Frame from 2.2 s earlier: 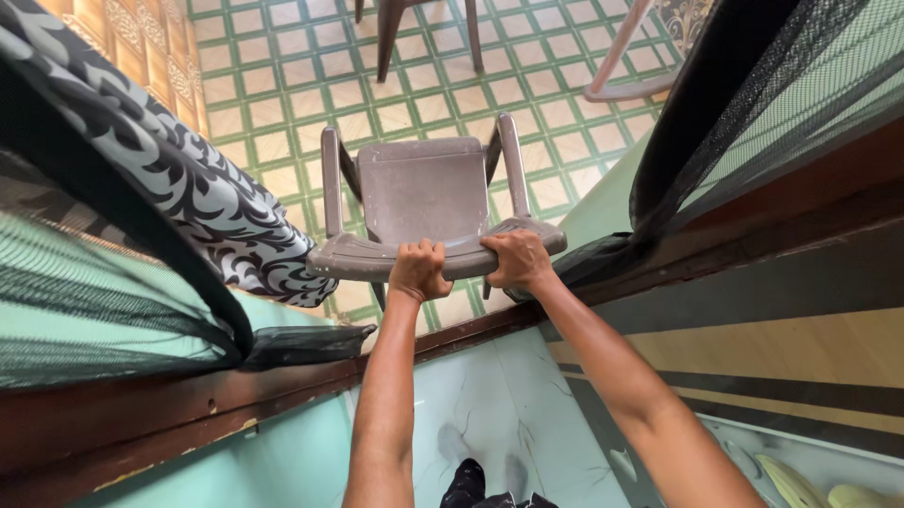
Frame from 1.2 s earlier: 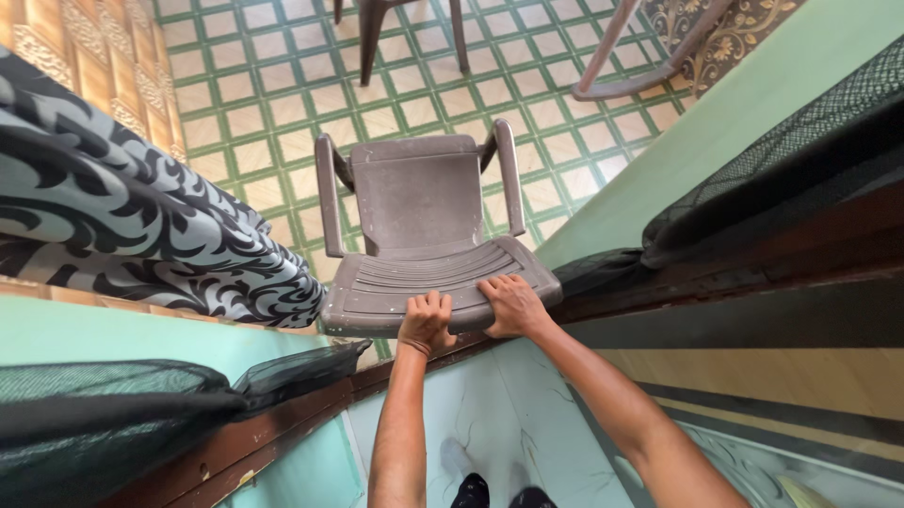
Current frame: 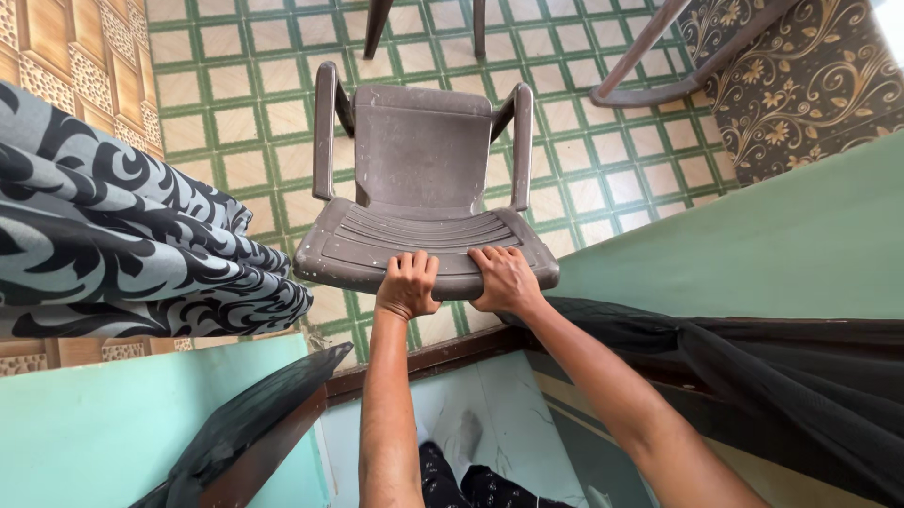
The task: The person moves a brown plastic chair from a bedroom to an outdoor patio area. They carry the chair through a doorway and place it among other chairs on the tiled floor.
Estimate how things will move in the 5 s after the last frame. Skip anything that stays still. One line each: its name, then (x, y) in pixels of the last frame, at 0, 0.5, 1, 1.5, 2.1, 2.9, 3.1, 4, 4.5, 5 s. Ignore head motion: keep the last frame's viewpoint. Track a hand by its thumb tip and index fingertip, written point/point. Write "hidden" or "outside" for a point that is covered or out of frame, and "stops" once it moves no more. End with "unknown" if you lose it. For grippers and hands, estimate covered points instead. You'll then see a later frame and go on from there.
brown plastic armchair with paint specks: (422, 176) (425, 151) (436, 121) (434, 101) (429, 86) (433, 65) (433, 61) (436, 42) (431, 26) (431, 15)
left hand: (433, 288)/(423, 270) (415, 276)/(407, 250) (401, 237)/(401, 207) (394, 207)/(393, 179) (381, 184)/(384, 158) (363, 159)/(371, 130) (361, 159)/(369, 128) (349, 125)/(361, 93) (345, 98)/(357, 69) (348, 83)/(358, 58)
right hand: (474, 294)/(475, 250) (455, 284)/(460, 240) (441, 248)/(454, 206) (430, 222)/(446, 188) (421, 206)/(441, 173) (401, 184)/(424, 154) (401, 180)/(424, 151) (384, 151)/(412, 128) (371, 124)/(403, 106) (365, 117)/(407, 96)

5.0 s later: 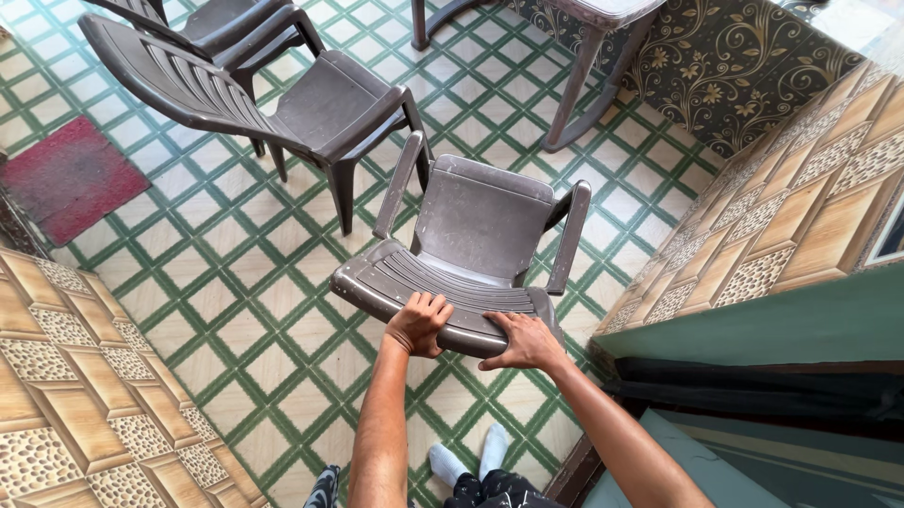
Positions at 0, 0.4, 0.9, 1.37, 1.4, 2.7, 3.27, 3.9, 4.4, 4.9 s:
brown plastic armchair with paint specks: (475, 240) (476, 239) (471, 234) (460, 226) (459, 226) (446, 212) (446, 213) (425, 204) stops
left hand: (436, 337)/(436, 314) (430, 337)/(435, 312) (428, 335)/(431, 307) (415, 326)/(419, 298) (413, 325)/(418, 297) (395, 288)/(398, 269) (392, 304)/(410, 270) (363, 274)/(381, 255) (361, 269)/(376, 251) (346, 283)/(366, 241)
right hand: (484, 368)/(489, 313) (483, 367)/(487, 315) (475, 362)/(480, 310) (460, 353)/(467, 303) (458, 353)/(466, 303) (429, 330)/(445, 285) (419, 326)/(439, 282) (376, 308)/(406, 273) (372, 308)/(405, 269) (374, 287)/(403, 267)

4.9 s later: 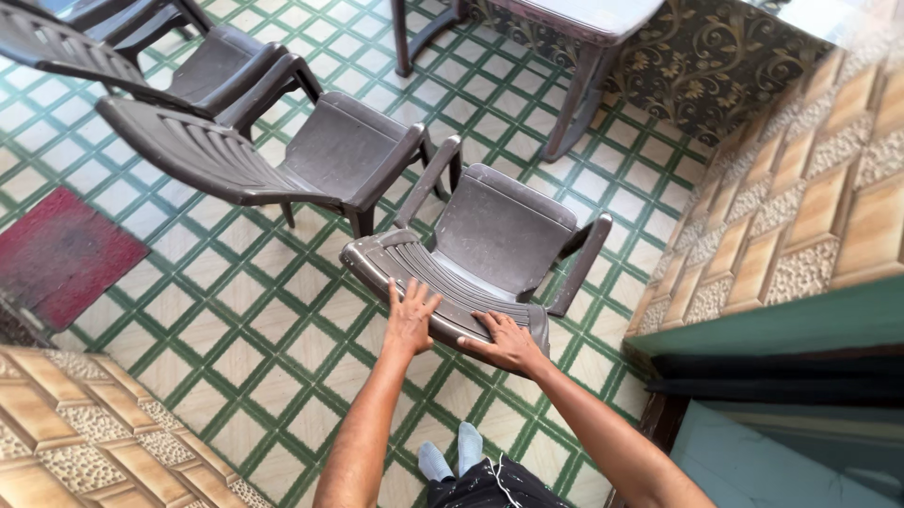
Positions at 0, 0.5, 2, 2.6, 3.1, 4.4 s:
brown plastic armchair with paint specks: (489, 251) (484, 251) (521, 225) (521, 225) (521, 225) hidden
left hand: (426, 340)/(439, 294) (359, 320)/(375, 267) (144, 320)/(109, 281) (106, 306)/(68, 277) (21, 266)/outside outside
right hand: (464, 343)/(478, 314) (461, 298)/(467, 294) (178, 289)/(187, 258) (131, 256)/(137, 231) (39, 233)/(41, 209) outside

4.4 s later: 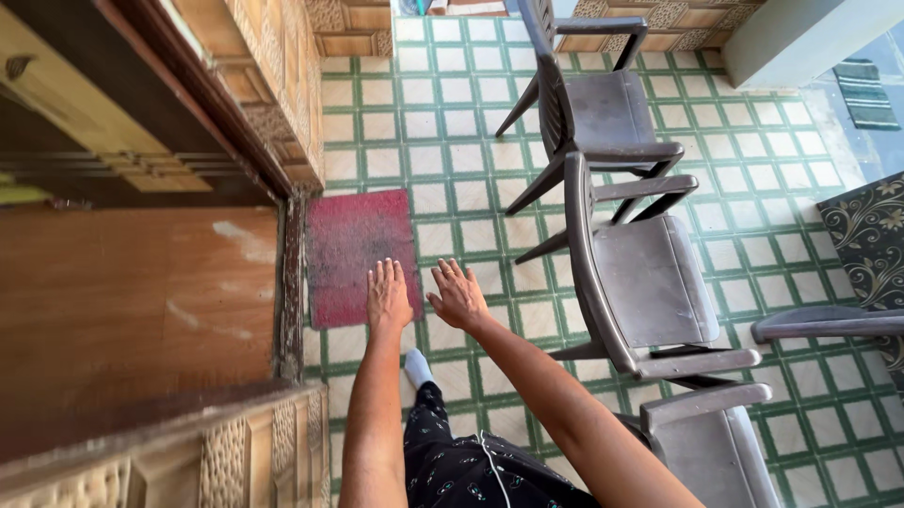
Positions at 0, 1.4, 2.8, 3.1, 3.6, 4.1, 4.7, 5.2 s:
brown plastic armchair: (596, 116) (596, 116) (576, 131) (583, 124) (592, 121) (600, 117) (614, 119) (629, 119)
left hand: (405, 301)/(394, 260) (465, 87)/(473, 51) (518, 37)/(535, 26) (523, 26)/(540, 16) (537, 2)/outside outside outside outside
right hand: (430, 296)/(437, 268) (518, 45)/(542, 18) (514, 43)/(546, 36) (520, 25)/(550, 27) outside/(560, 6) outside outside outside

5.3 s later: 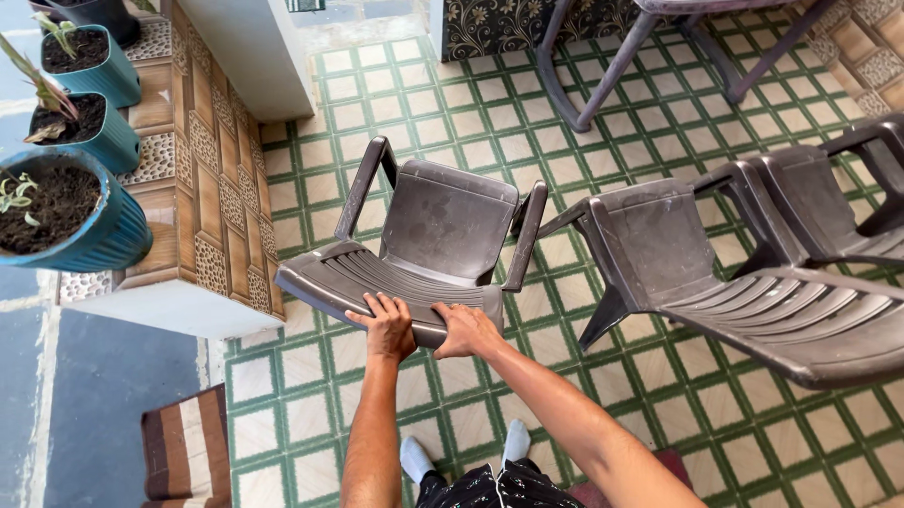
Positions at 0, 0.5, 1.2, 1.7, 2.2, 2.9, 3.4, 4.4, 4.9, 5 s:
brown plastic armchair: (436, 240) (423, 227) (433, 197) (423, 166) (420, 139) (437, 98) (444, 71) (458, 34) (462, 26) (462, 25)
left hand: (400, 324)/(391, 298) (388, 304)/(380, 280) (379, 274)/(374, 250) (380, 236)/(376, 213) (380, 205)/(377, 183) (389, 163)/(388, 142) (401, 133)/(400, 114) (411, 85)/(411, 71) (413, 73)/(413, 59) (413, 71)/(413, 56)
right hand: (437, 358)/(436, 308) (419, 338)/(421, 290) (407, 304)/(416, 264) (401, 266)/(422, 229) (397, 229)/(424, 208) (406, 181)/(433, 163) (417, 149)/(442, 135) (422, 103)/(449, 95) (421, 90)/(448, 84) (420, 87)/(448, 81)

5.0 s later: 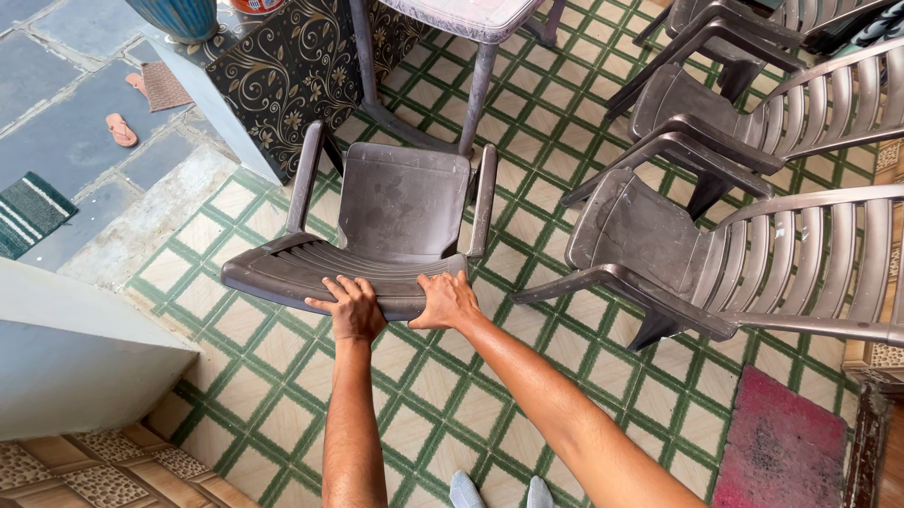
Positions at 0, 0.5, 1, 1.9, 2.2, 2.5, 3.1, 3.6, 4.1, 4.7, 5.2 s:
brown plastic armchair: (397, 222) (393, 209) (391, 199) (414, 204) (372, 201) stops
left hand: (368, 300)/(351, 282) (355, 285)/(340, 265) (339, 273)/(327, 253) (452, 274)/(435, 254) (584, 300)/(575, 289) (656, 320)/(646, 301) (729, 314)/(719, 295) (827, 297)/(815, 274) outside/(882, 237) outside/(887, 193) outside/(894, 186)
right hand: (414, 327)/(426, 288) (398, 313)/(413, 273) (383, 300)/(400, 267) (564, 275)/(573, 264) (682, 296)/(688, 285) (757, 305)/(760, 295) (876, 303)/(889, 295) outside outside outside outside

